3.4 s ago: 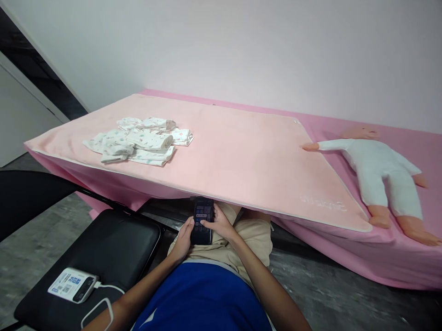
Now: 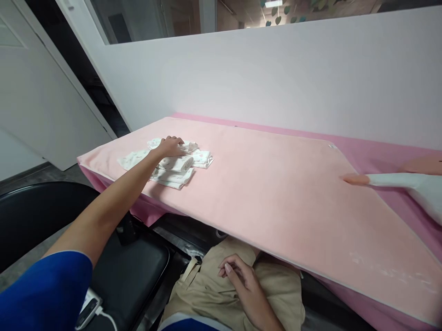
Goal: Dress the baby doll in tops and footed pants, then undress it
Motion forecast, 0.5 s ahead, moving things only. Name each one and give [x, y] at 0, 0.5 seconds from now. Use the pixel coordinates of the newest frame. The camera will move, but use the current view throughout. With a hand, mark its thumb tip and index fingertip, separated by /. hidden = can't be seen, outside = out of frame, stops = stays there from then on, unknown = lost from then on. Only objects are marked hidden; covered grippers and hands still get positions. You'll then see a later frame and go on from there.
white patterned baby garment: [180, 147] [178, 132]
left hand: [187, 153]/[182, 143] [179, 130]/[173, 133]
right hand: [226, 263]/[222, 270] [224, 253]/[220, 264]

